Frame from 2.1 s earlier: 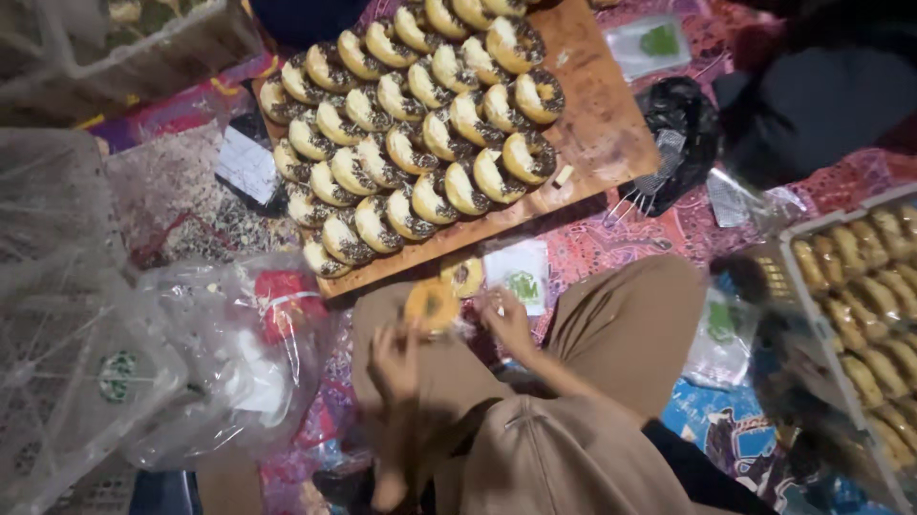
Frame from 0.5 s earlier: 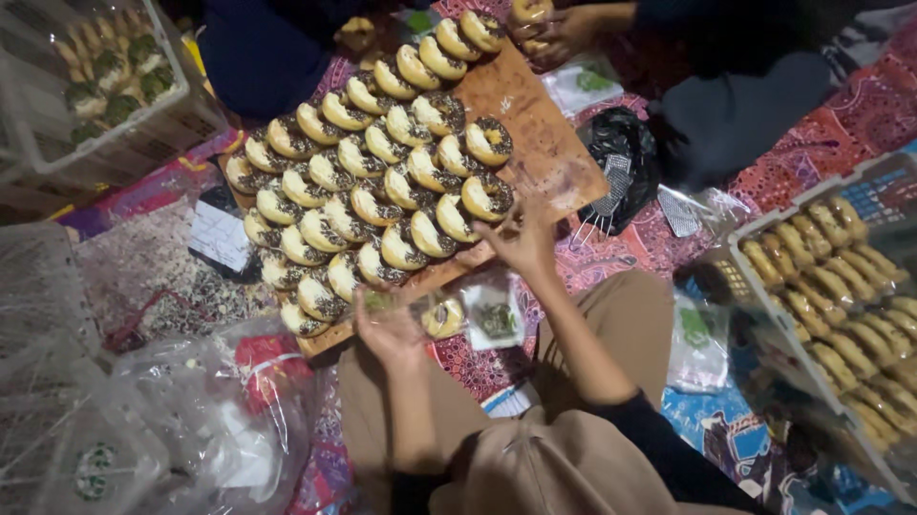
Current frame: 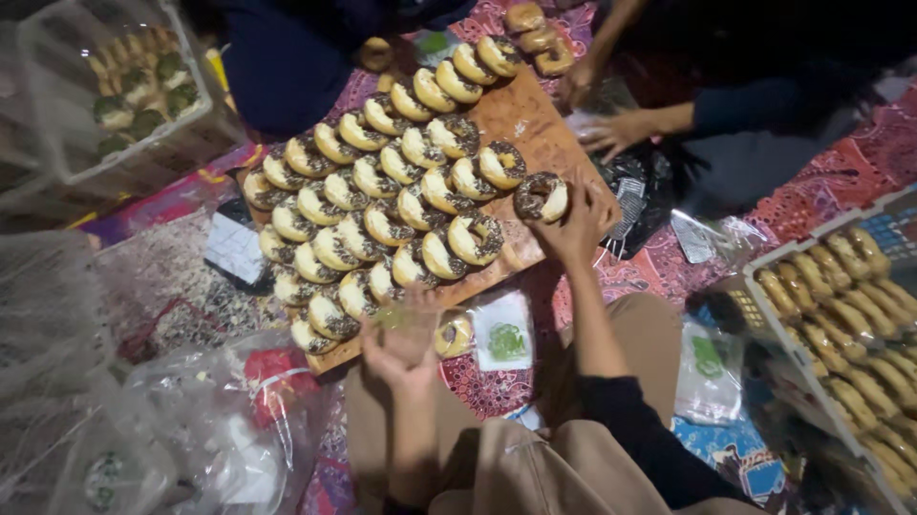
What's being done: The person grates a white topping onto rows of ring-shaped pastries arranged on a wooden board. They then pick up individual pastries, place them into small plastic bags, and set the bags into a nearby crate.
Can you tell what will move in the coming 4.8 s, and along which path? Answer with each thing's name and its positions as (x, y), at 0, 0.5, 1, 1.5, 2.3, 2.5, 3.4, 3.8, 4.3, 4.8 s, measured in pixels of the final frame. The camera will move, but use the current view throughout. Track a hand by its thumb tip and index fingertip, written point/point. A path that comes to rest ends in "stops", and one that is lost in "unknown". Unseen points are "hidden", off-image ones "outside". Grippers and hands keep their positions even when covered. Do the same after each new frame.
chocolate and cheese ring pastry: (542, 197) (508, 333) (492, 357) (541, 412) (423, 378) (436, 428) (451, 340) stops
chocolate and cheese ring pastry: (474, 237) (474, 237) (474, 237) (474, 237) (474, 237) (474, 237) (474, 237) (486, 240) (519, 217) (486, 335)
small clear bag with green logo: (398, 322) (495, 325) (484, 350) (540, 407) (423, 378) (436, 428) (451, 340) stops
small clear bag with green logo: (503, 333) (503, 333) (503, 333) (503, 333) (503, 333) (503, 333) (575, 307) (397, 327) (421, 321) (470, 329)
left hand: (361, 317)/(385, 293) (445, 306)/(470, 272) (490, 333)/(485, 301) (523, 395)/(514, 386) (399, 389)/(396, 393) (414, 432)/(412, 438) (588, 361)/(596, 339) (379, 320)/(384, 312) (388, 313)/(409, 297) (430, 319)/(448, 289)
right hand: (529, 223)/(581, 174) (512, 361)/(556, 298) (519, 365)/(540, 310) (557, 389)/(537, 370) (458, 358)/(458, 366) (463, 407)/(466, 416) (566, 339)/(557, 307) (477, 262)/(516, 238) (500, 229)/(558, 187) (478, 359)/(517, 277)

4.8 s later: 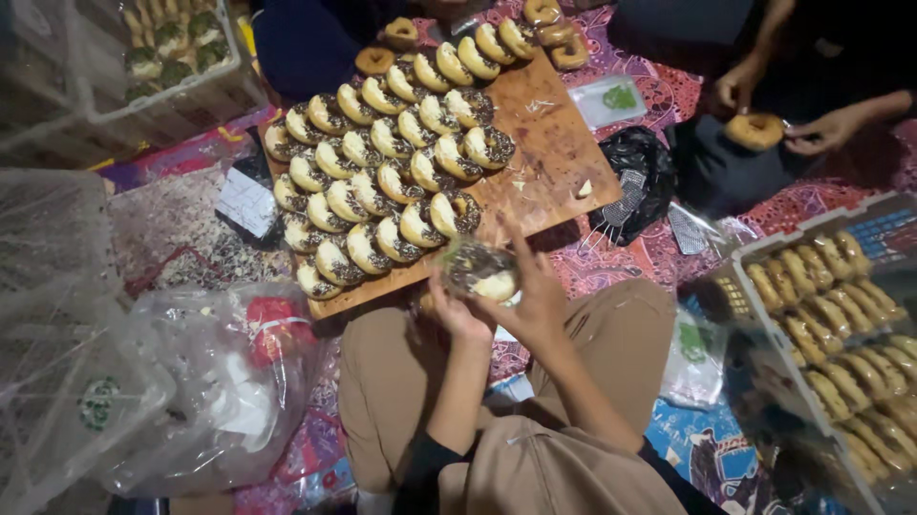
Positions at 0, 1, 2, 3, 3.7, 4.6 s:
chocolate and cheese ring pastry: (484, 272) (472, 279) (546, 344) (448, 308) hidden (479, 358)
small clear bag with green logo: (470, 267) (446, 268) (545, 338) (447, 308) hidden (479, 358)
small clear bag with green logo: hidden hidden hidden hidden (508, 312) (358, 307)
left hand: (433, 270)/(452, 244) (434, 279)/(438, 228) (528, 308)/(517, 294) (406, 311)/(405, 311) (499, 330)/(485, 312) (330, 298)/(335, 290)
right hand: (475, 299)/(518, 222) (466, 310)/(504, 241) (574, 291)/(568, 258) (468, 293)/(467, 291) (507, 303)/(510, 304) (473, 227)/(506, 197)

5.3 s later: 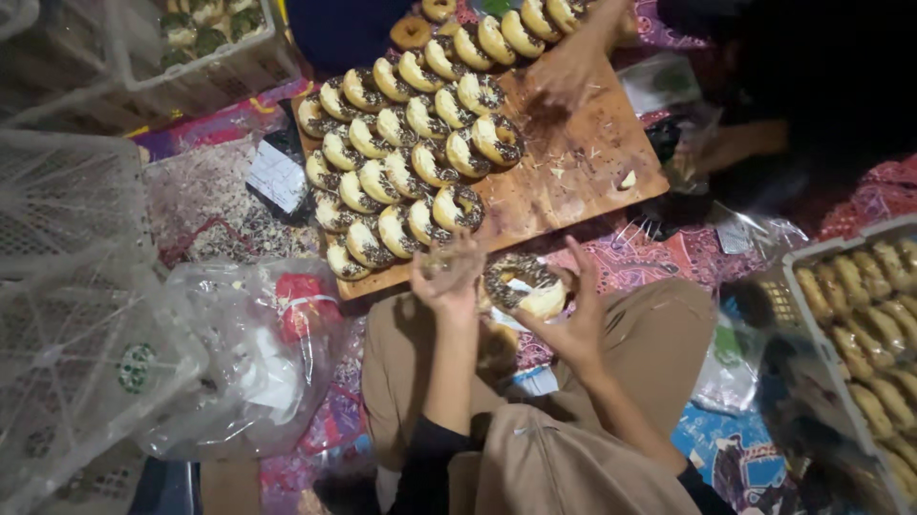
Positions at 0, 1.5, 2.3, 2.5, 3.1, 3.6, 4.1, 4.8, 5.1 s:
chocolate and cheese ring pastry: (526, 288) (559, 284) (461, 304) (456, 369) (478, 354) (494, 342) stops
chocolate and cheese ring pastry: (458, 209) (458, 209) (458, 209) (458, 209) (458, 209) (458, 209) (490, 204) (522, 274) (532, 261)
small clear bag with green logo: (449, 266) (557, 286) (463, 305) (457, 368) hidden hidden (486, 339) hidden hidden
small clear bag with green logo: hidden hidden hidden (526, 294) (521, 295) (429, 286) (379, 297) (505, 265) (507, 249)
left hand: (416, 252)/(437, 240) (550, 322)/(543, 313) (437, 290)/(432, 297) (438, 375)/(431, 382) (524, 305)/(495, 286) (401, 266)/(415, 261) (343, 290)/(358, 278) (467, 258)/(486, 236) (501, 261)/(521, 236)
right hand: (517, 312)/(573, 242) (562, 325)/(560, 305) (490, 295)/(495, 295) (486, 354)/(489, 369) (541, 311)/(543, 311) (456, 310)/(447, 272) (483, 234)/(533, 181) (518, 307)/(574, 233) (545, 296)/(611, 237)

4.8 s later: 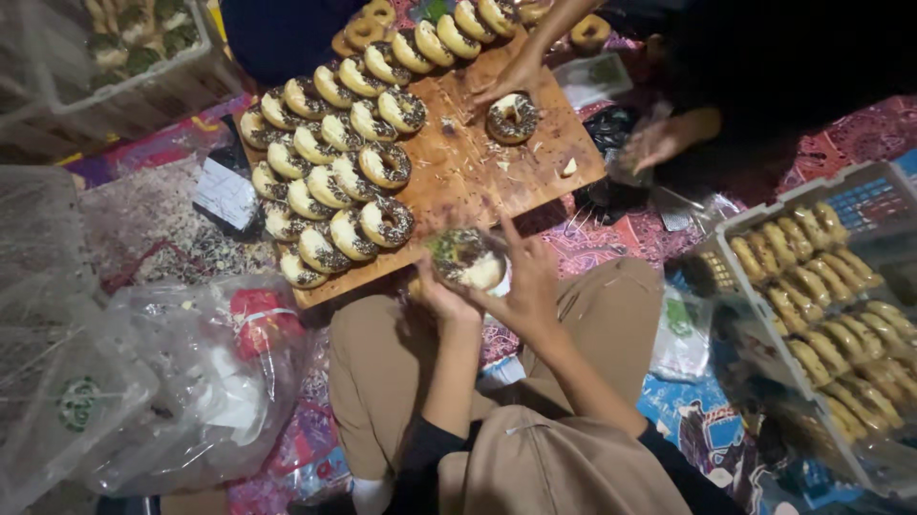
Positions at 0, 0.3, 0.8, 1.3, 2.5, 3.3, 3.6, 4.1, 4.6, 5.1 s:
chocolate and cheese ring pastry: (430, 283) (430, 283) (430, 283) (430, 283) (430, 283) (430, 283) (430, 283) (430, 283) (432, 258) (452, 256)
chocolate and cheese ring pastry: (467, 334) (467, 334) (467, 334) (467, 334) (467, 334) (492, 321) (630, 304) (791, 224) (796, 214) (824, 216)
chocolate and cheese ring pastry: (464, 339) (464, 339) (464, 339) (464, 339) hidden hidden (620, 335) (820, 209) (841, 194) outside
chocolate and cheese ring pastry: (470, 262) (477, 248) (548, 311) (535, 274) (626, 301) (781, 232) stops
small clear bag with green logo: (429, 280) (429, 280) (429, 280) (429, 280) (429, 280) (429, 280) (429, 280) (429, 280) (432, 258) (452, 256)
small clear bag with green logo: hidden hidden hidden hidden hidden (488, 323) (622, 307) (785, 227) (791, 217) (808, 216)
small clear bag with green logo: hidden hidden hidden hidden hidden hidden (643, 326) (814, 211) (824, 203) hidden
small clear bag with green logo: (456, 256) (456, 240) (542, 311) (531, 274) (625, 301) (783, 231) stops
left hand: (418, 253)/(437, 231) (451, 252)/(469, 227) (514, 270)/(528, 260) (516, 293)/(512, 287) (502, 344)/(490, 319) (489, 344)/(484, 310) (606, 322)/(609, 297) (526, 264)/(542, 274) (411, 260)/(411, 257) (451, 277)/(430, 258)
right hand: (468, 294)/(511, 216) (491, 280)/(543, 216) (546, 309)/(526, 262) (525, 307)/(521, 293) (626, 315)/(636, 300) (779, 267)/(798, 260) (622, 350)/(634, 285) (779, 225)/(802, 217) (780, 229)/(806, 202) (840, 203)/(861, 186)

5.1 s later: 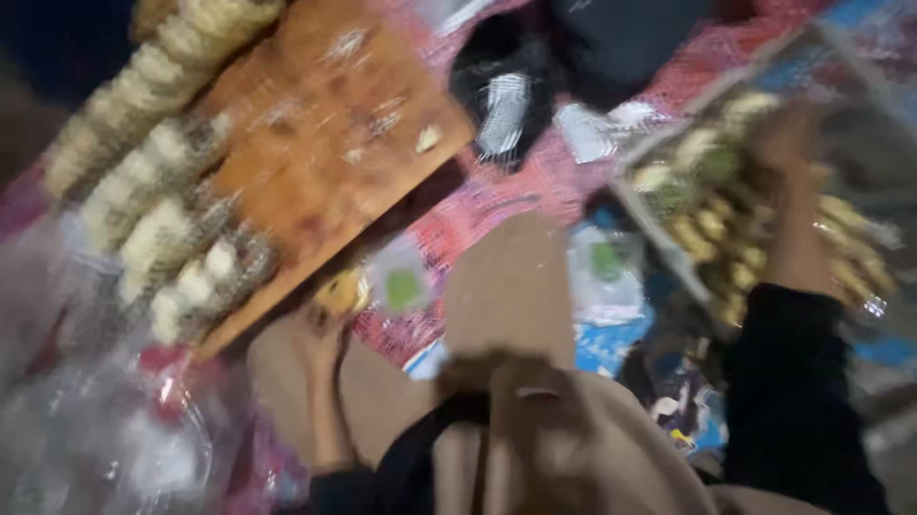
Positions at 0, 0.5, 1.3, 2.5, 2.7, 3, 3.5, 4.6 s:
bagged ring pastry: hidden (363, 298) (718, 199) (746, 220) stops
bagged ring pastry: hidden hidden hidden (555, 224) (737, 185) (840, 118) (818, 183) hidden
chocolate and cheese ring pastry: (338, 292) (472, 269) (771, 217) (746, 219) stops
small clear bag with green logo: (338, 292) (466, 270) (775, 219) (883, 140) (883, 140) (883, 140) (883, 140) hidden
small clear bag with green logo: (721, 133) (741, 128) (741, 128) (741, 128) (741, 128) (741, 128) (741, 128) hidden
small clear bag with green logo: (400, 280) (400, 280) (400, 280) (400, 280) (400, 280) (400, 280) (400, 280) (440, 262)
left hand: (349, 311)/(322, 295) (384, 309)/(343, 295) (540, 293)/(546, 266) (536, 249)/(528, 196) (663, 216)/(650, 168) (505, 243)/(520, 231) (307, 349)/(325, 337) (446, 317)/(441, 304)
right hand: (766, 94)/(789, 65) (787, 236)/(779, 221) (742, 215)/(779, 198) (682, 220)/(705, 178) (746, 186)/(782, 155) (856, 106)/(888, 92) (513, 248)/(513, 236) (435, 300)/(438, 279)

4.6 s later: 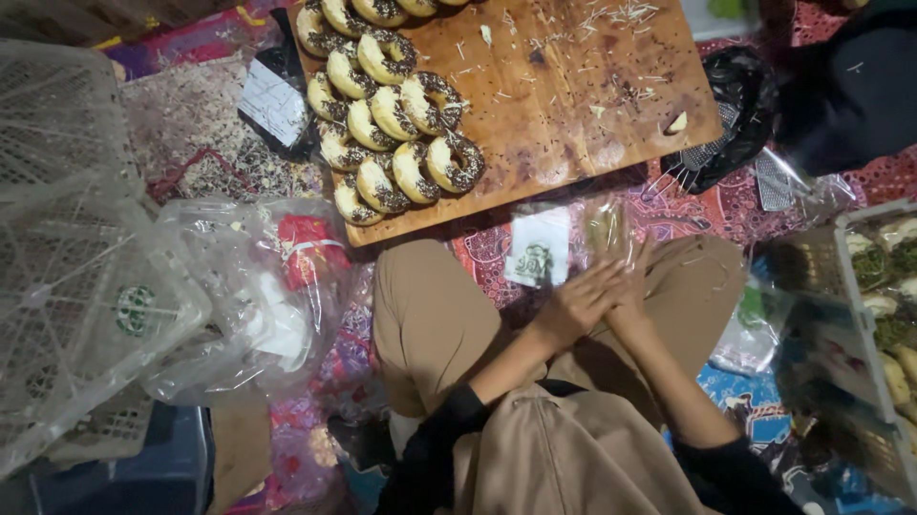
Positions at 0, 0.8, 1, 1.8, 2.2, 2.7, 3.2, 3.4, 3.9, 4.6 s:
chocolate and cheese ring pastry: (454, 162) (493, 158) (498, 147) (522, 257) (529, 240) (564, 284) (493, 314) (468, 277) (492, 240) (489, 235)
small clear bag with green logo: (608, 236) (376, 257) (407, 235) (490, 245) (514, 235) (563, 282) (492, 314) (468, 277) (492, 240) (489, 235)
left hand: (594, 289)/(601, 275) (339, 258)/(364, 241) (369, 234)/(396, 214) (483, 253)/(487, 210) (510, 255)/(527, 208) (548, 316)/(546, 310) (474, 272)/(474, 272) (441, 258)/(438, 260) (474, 236)/(465, 237) (539, 240)/(537, 228)
right hand: (578, 269)/(591, 251) (495, 186)/(555, 133) (471, 172)/(540, 128) (511, 286)/(601, 225) (549, 275)/(583, 229) (579, 310)/(566, 293) (580, 333)/(557, 294) (495, 265)/(502, 266) (539, 240)/(548, 229) (582, 232)/(581, 204)

